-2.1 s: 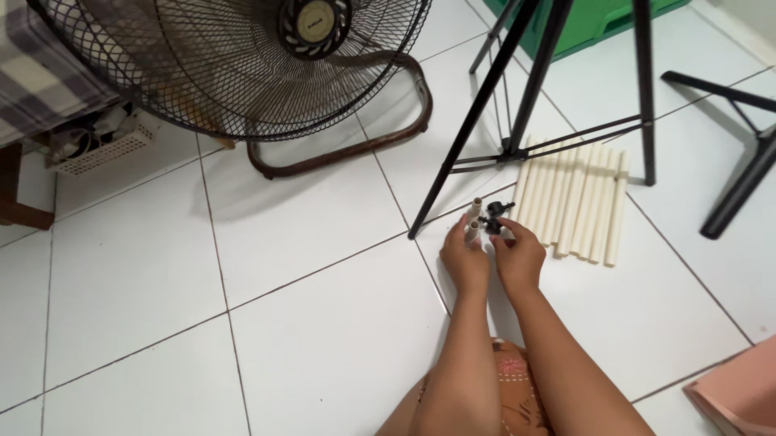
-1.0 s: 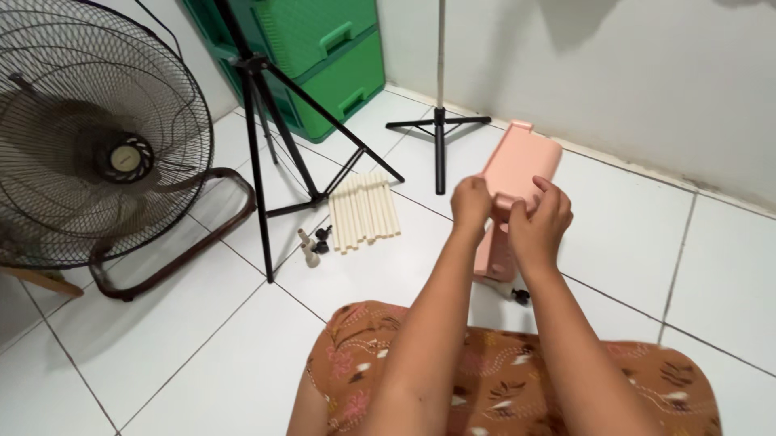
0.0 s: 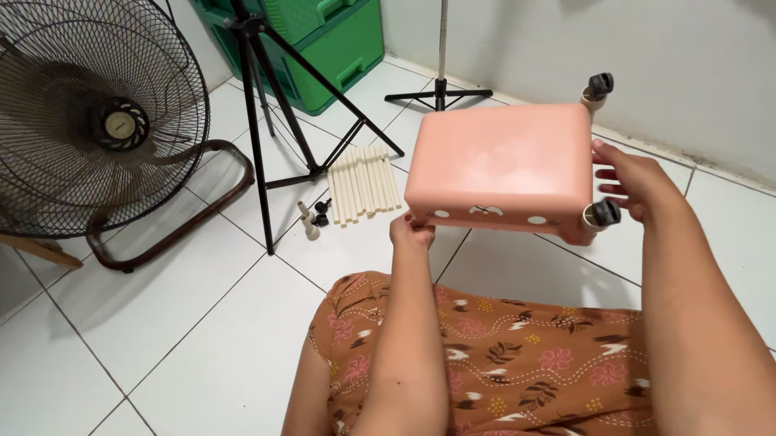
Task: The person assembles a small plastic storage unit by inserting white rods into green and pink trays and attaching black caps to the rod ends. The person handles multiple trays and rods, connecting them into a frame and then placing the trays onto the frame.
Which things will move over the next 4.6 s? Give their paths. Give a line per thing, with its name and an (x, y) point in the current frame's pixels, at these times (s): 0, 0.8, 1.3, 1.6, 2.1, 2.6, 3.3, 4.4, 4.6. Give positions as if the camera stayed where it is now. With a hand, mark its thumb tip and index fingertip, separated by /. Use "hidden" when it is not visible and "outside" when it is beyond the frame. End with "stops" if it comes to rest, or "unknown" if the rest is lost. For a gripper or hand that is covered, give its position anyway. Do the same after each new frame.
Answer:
pink plastic tray: (500, 170) (536, 161) (534, 177) (536, 173) (539, 170) (540, 169) (549, 168) (554, 168) (556, 168)
black caster wheel with white leg: (599, 216) (522, 172) (528, 200) (534, 190) (544, 188) (543, 191) (554, 190) (558, 190) (566, 191)
left hand: (409, 215)/(414, 205) (481, 147)/(488, 145) (537, 213)/(528, 189) (544, 199)/(525, 179) (527, 171)/(518, 173) (519, 178)/(512, 179) (551, 187)/(529, 180) (548, 172)/(528, 170) (561, 187)/(544, 181)
right hand: (597, 141)/(590, 156) (580, 127)/(574, 116) (566, 152)/(580, 134) (573, 149)/(576, 141) (577, 147)/(583, 132) (577, 149)/(582, 134) (586, 152)/(588, 137) (591, 152)/(598, 138) (599, 153)/(604, 141)

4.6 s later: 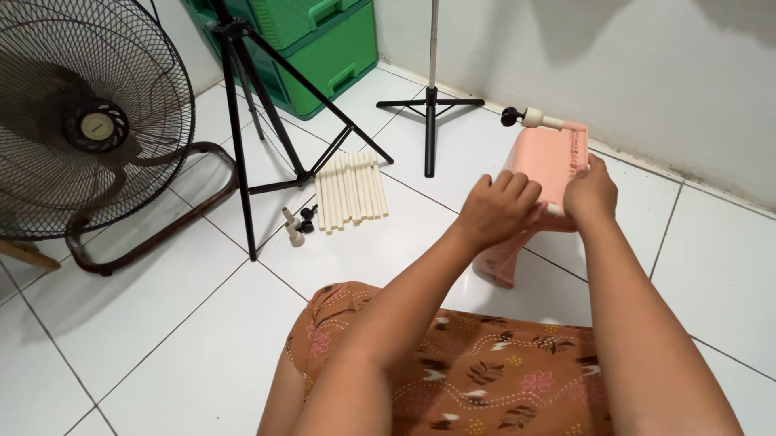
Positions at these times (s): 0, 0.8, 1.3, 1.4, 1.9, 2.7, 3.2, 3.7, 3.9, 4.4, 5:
pink plastic tray: (544, 182) (548, 180) (542, 180) (541, 178) (536, 179) (544, 176) (546, 183) (534, 187) (528, 187) (538, 190) (537, 193)
black caster wheel with white leg: (546, 208) (540, 205) (534, 204) (532, 202) (526, 202) (540, 200) (511, 203) (501, 194) (497, 197) (517, 201) (514, 205)
left hand: (544, 203)/(526, 196) (523, 186)/(513, 188) (515, 182)/(510, 191) (513, 183)/(507, 196) (508, 180)/(501, 193) (524, 182)/(516, 164) (497, 193)/(492, 199) (485, 187)/(499, 193) (482, 190)/(495, 197) (498, 194)/(517, 190) (495, 198)/(513, 196)
right hand: (584, 168)/(590, 157) (584, 171)/(592, 157) (576, 168)/(584, 152) (574, 169)/(580, 154) (569, 165)/(574, 149) (578, 164)/(588, 148) (593, 167)/(593, 148) (571, 174)/(581, 153) (559, 171)/(577, 147) (561, 178)/(583, 148) (544, 188)/(570, 154)

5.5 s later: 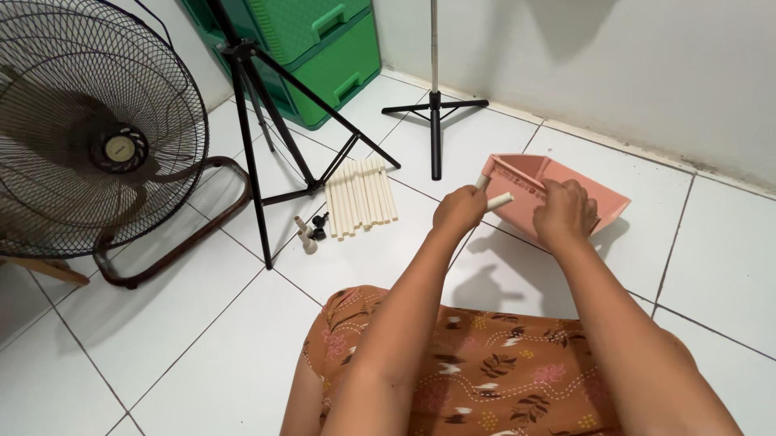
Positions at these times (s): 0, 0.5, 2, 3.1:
pink plastic tray: (548, 196) (519, 156) (532, 203) (493, 217)
black caster wheel with white leg: (495, 202) (480, 218) (491, 225) (439, 225)
left hand: (479, 194)/(482, 205) (490, 188)/(485, 186) (505, 229)/(490, 213) (430, 209)/(447, 212)
right hand: (539, 211)/(548, 179) (563, 172)/(559, 173) (535, 253)/(561, 252) (441, 244)/(448, 247)

